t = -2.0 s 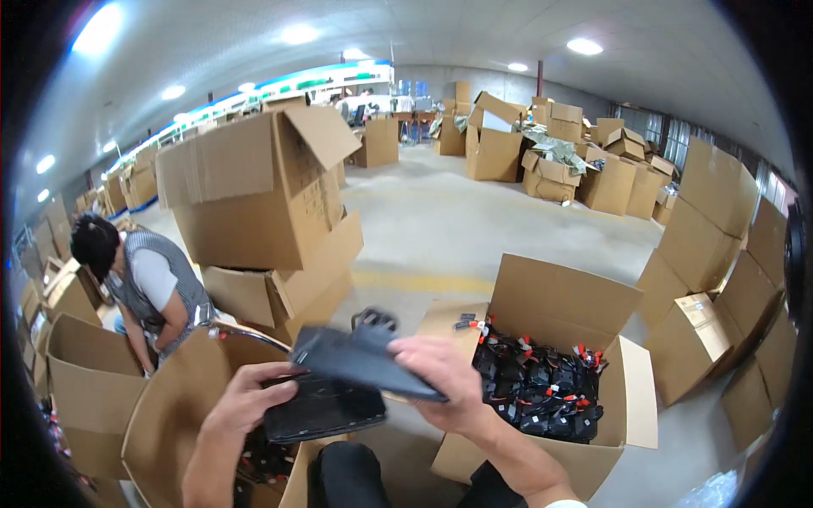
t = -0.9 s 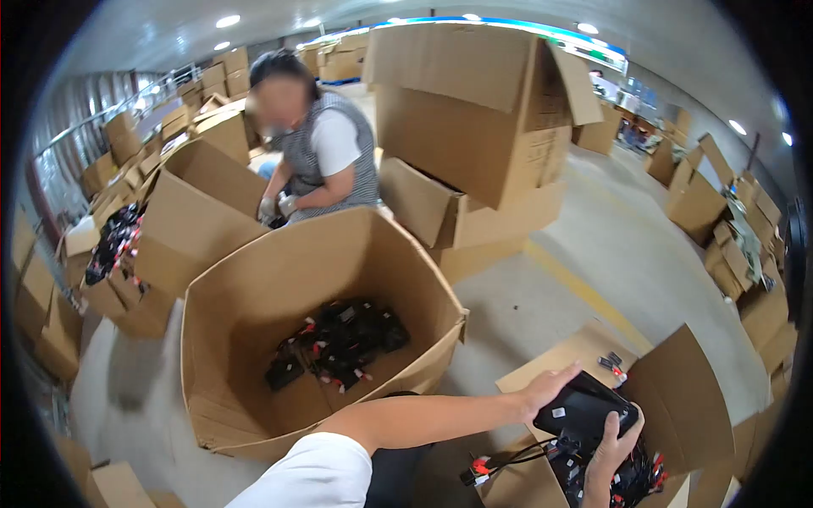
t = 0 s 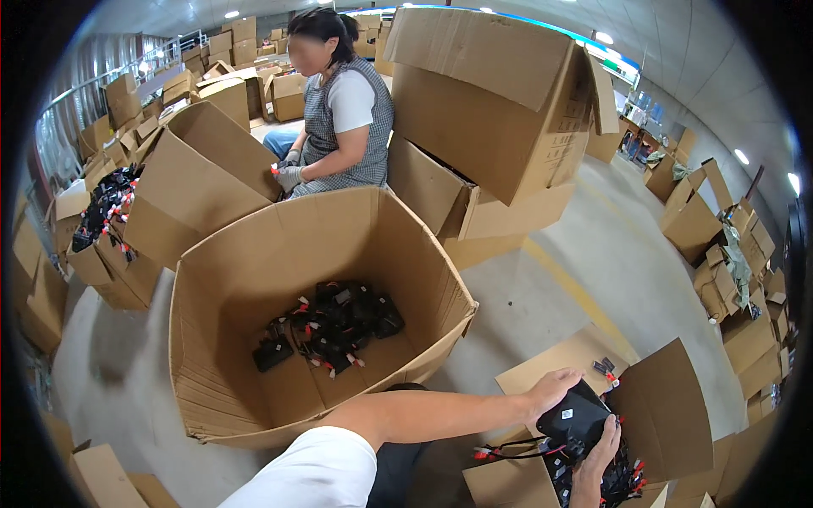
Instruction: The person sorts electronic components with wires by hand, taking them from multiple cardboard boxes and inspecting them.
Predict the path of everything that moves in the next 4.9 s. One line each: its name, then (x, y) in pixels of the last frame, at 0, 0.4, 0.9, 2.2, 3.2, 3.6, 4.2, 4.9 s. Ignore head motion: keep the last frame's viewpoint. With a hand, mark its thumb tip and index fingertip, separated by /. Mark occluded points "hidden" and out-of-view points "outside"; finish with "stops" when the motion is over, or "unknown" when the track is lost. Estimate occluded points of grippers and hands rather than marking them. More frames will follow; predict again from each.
left hand: (579, 371)/(586, 375) (589, 373)/(591, 373) (585, 369)/(580, 383) (581, 369)/(570, 386) (588, 377)/(574, 375) (586, 382)/(573, 383) (582, 383)/(565, 385) (576, 383)/(560, 387)
right hand: (615, 417)/(610, 412) (617, 417)/(607, 412) (614, 417)/(601, 410) (609, 418)/(595, 413) (609, 413)/(595, 408) (604, 416)/(587, 413) (608, 416)/(593, 412) (608, 420)/(596, 415)

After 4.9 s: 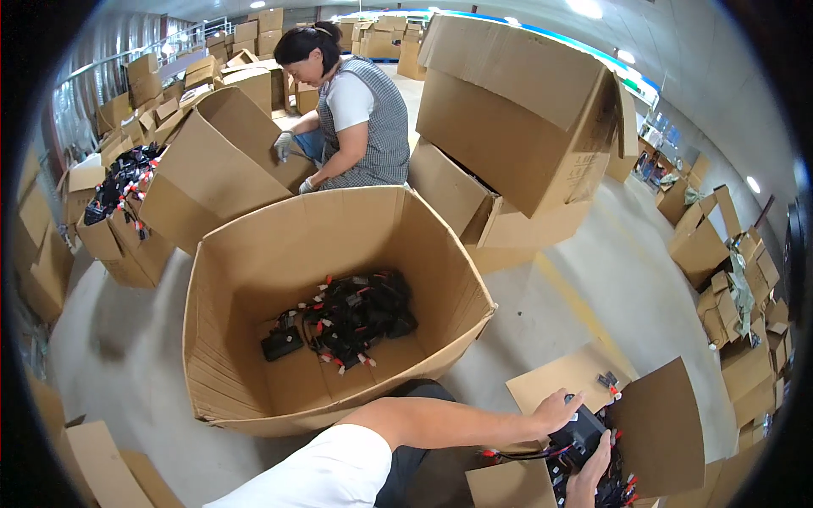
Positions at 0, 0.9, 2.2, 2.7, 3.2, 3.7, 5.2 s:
left hand: (583, 393)/(567, 397) (578, 394)/(574, 410) (580, 395)/(562, 421) stops
right hand: (611, 431)/(599, 426) (610, 438)/(602, 435) (610, 440)/(605, 436) stops

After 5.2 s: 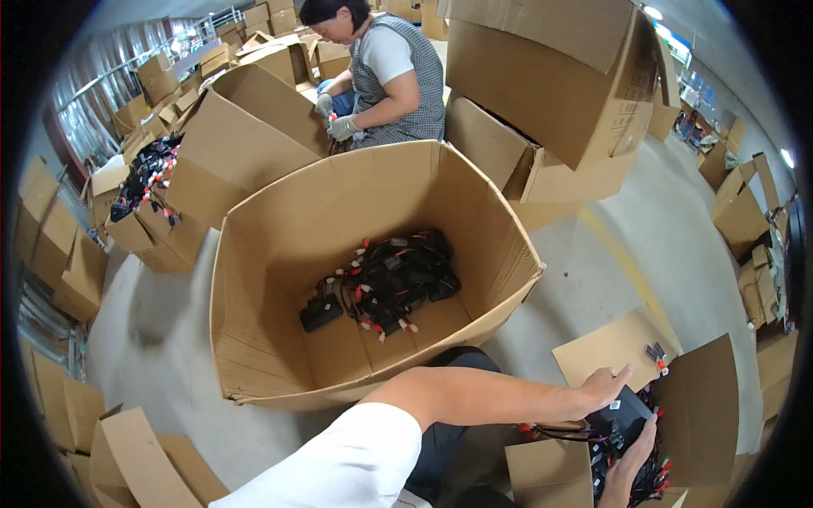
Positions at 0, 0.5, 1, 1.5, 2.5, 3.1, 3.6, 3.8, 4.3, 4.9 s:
black display unit with wires: (624, 415) (642, 416) (633, 410) (627, 414) (649, 422) (638, 450) (697, 412) (732, 460) (612, 463) (573, 451)
left hand: (631, 364)/(614, 389) (651, 389)/(637, 382) (643, 391)/(635, 379) (640, 376)/(623, 378) (645, 434)/(653, 407) (618, 448)/(654, 436) (640, 392)/(670, 351) (633, 400)/(665, 362) (621, 406)/(654, 380) (611, 444)/(642, 424)
right hand: (658, 415)/(655, 412) (670, 419)/(659, 413) (666, 414)/(655, 406) (664, 406)/(644, 406) (686, 429)/(670, 418) (675, 429)/(659, 426) (739, 430)/(734, 419) unknown

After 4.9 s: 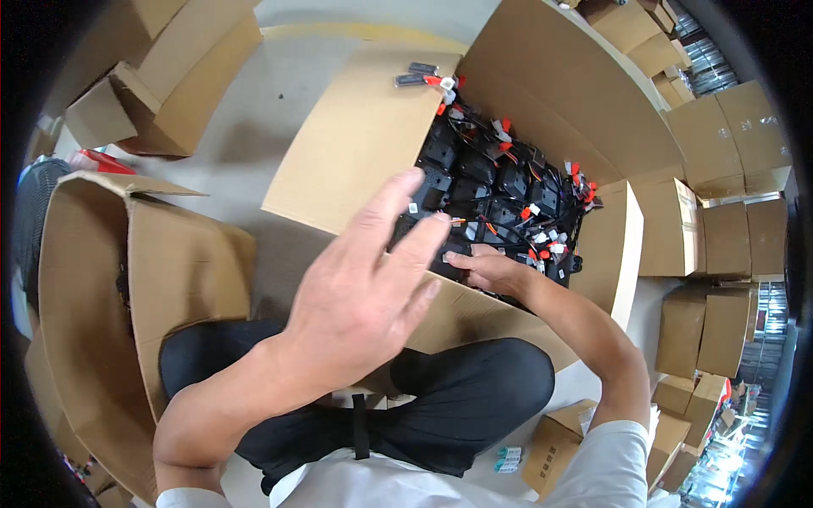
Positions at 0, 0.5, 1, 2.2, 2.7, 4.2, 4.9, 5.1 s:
pair of black display units with wires: hidden hidden hidden (83, 307) hidden (156, 490) outside (687, 216)
left hand: (422, 280)/(440, 220) (490, 292)/(498, 252) (112, 242)/(112, 232) (84, 319)/(67, 296) unknown
right hand: (448, 257)/(441, 260) (459, 273)/(458, 266) (491, 244)/(490, 243) (492, 244)/(493, 251) (43, 370)/(46, 322) (197, 401)/(183, 368) (777, 357)/(646, 315) (787, 261)/(749, 200)

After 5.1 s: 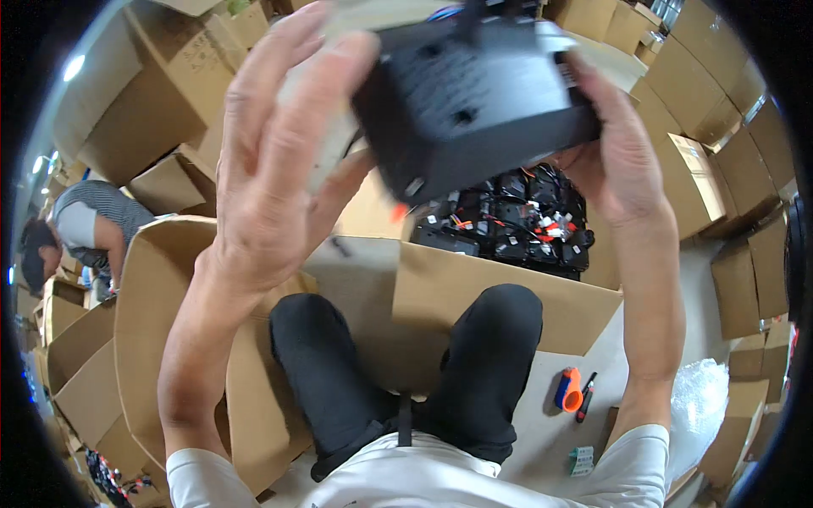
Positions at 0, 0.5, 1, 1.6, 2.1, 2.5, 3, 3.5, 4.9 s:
pair of black display units with wires: (473, 102) (532, 236) (505, 260) hidden hidden hidden hidden hidden hidden
left hand: (359, 156)/(366, 68) (377, 264)/(391, 234) (374, 264)/(377, 246) (397, 265)/(393, 261) (393, 253)/(396, 247) (390, 246)/(385, 240) (375, 308)/(355, 292) (389, 303)/(370, 292) (273, 329)/(268, 331)
right hand: (585, 54)/(540, 60) (556, 224)/(547, 236) (521, 270)/(534, 278) (495, 211)/(494, 228) (477, 291)/(467, 287) (507, 236)/(497, 233) (487, 236)/(476, 236) (479, 257)/(467, 259) (461, 293)/(463, 292)

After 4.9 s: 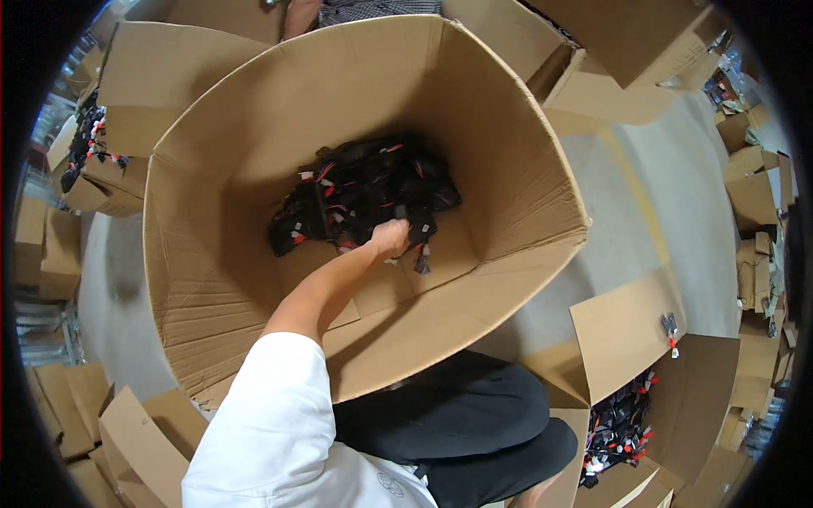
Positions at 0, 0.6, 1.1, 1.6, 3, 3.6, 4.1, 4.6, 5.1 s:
black display unit with wires: (409, 229) (530, 274) (527, 333) (524, 340) (572, 492) (582, 478) outside (599, 495) (552, 479)
black display unit with wires: hidden hidden hidden (328, 170) (629, 460) (614, 458) outside hidden hidden
left hand: (408, 241)/(402, 234) (458, 241)/(465, 251) (423, 113)/(418, 121) (338, 169)/(339, 164) (571, 475)/(586, 408) outside/(626, 421) (584, 507)/outside (588, 425)/(625, 437) (551, 421)/(582, 421)
right hand: (542, 439)/(540, 436) (557, 340)/(621, 302) (577, 328)/(587, 292) (553, 359)/(577, 318) (621, 506)/(652, 464) (608, 460)/(599, 446) (636, 494)/(634, 463) (616, 503)/(612, 499) (552, 492)/(561, 491)

